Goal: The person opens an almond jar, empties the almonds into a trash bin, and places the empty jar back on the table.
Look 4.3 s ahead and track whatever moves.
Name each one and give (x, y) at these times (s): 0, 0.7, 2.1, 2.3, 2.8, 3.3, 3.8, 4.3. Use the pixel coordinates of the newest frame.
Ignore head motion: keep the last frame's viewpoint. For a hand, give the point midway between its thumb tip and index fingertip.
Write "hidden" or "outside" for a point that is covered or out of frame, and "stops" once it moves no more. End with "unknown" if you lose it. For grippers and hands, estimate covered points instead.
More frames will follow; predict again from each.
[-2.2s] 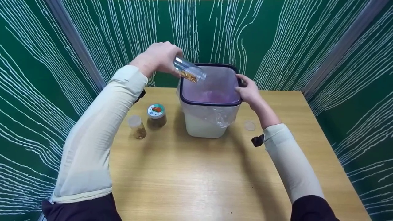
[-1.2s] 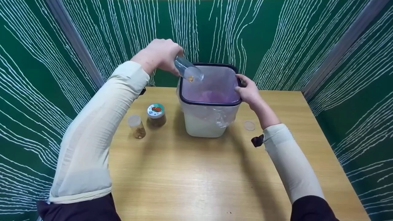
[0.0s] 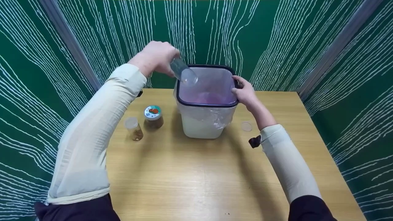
open clear plastic jar: (183, 71) (187, 68) (164, 61) (161, 68) (151, 76) (139, 86) (132, 94) (135, 109)
left hand: (185, 66) (191, 61) (166, 63) (166, 70) (160, 79) (151, 90) (145, 97) (150, 111)

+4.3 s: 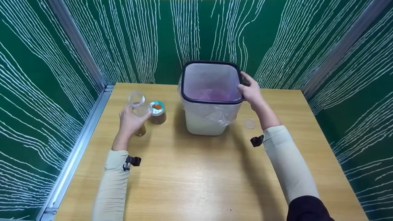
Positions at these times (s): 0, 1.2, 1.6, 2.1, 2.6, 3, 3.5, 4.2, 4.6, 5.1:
open clear plastic jar: (139, 104) (158, 124) (158, 126) (157, 127) (158, 125) stops
left hand: (154, 106) (168, 126) (168, 128) (167, 127) (167, 126) (168, 125) (168, 123) (169, 124) (169, 125) (167, 128)

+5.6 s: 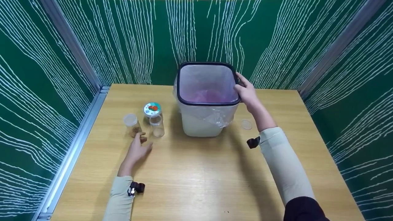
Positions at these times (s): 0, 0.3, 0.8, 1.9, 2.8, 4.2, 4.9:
clear jar of almonds: (133, 125) (133, 125) (133, 125) (133, 126) (134, 126) (142, 112) (146, 104)
translucent white jar lid: (130, 120) (130, 120) (130, 120) (131, 119) (131, 120) (140, 103) (146, 93)
left hand: (156, 136) (149, 139) (142, 135) (143, 129) (146, 130) (153, 117) (155, 109)

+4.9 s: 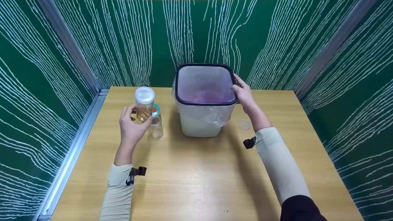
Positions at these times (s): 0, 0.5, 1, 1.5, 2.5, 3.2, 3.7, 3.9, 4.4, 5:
clear jar of almonds: (144, 105) (148, 100) (153, 102) (160, 105) (177, 117) (183, 123) (188, 130) (191, 132) (197, 134) (197, 135)
translucent white jar lid: (144, 95) (150, 90) (158, 92) (166, 97) (187, 111) (192, 117) (198, 124) (200, 126) (207, 129) (208, 131)
left hand: (154, 110) (158, 104) (160, 106) (167, 109) (182, 120) (189, 126) (193, 133) (196, 135) (201, 137) (202, 137)
right hand: (241, 79) (242, 79) (241, 79) (248, 76) (235, 108) (232, 114) (225, 122) (224, 125) (219, 130) (212, 130)

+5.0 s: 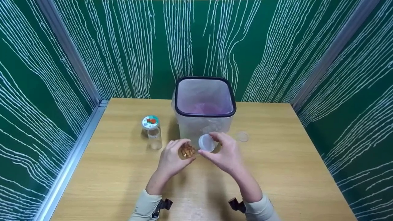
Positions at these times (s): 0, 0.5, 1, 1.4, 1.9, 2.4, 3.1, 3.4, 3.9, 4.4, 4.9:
left hand: (201, 148) (204, 151) (203, 148) (202, 144) (202, 150) (204, 154) (201, 154) stops

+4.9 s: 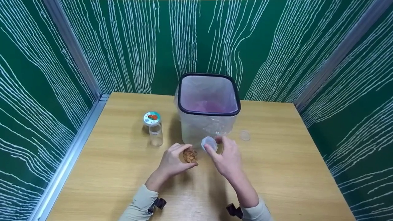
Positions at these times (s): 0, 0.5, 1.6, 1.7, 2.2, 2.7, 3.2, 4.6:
clear jar of almonds: (198, 151) (199, 152) (200, 152) (201, 152) (201, 153) (200, 155) (200, 156) (200, 161)
translucent white jar lid: (209, 145) (210, 144) (212, 147) (211, 146) (212, 146) (214, 149) (212, 151) (212, 157)
left hand: (203, 154) (204, 155) (205, 156) (205, 156) (205, 156) (205, 158) (204, 160) (203, 164)
right hand: (217, 141) (217, 146) (219, 140) (220, 140) (219, 146) (220, 147) (217, 144) (216, 158)

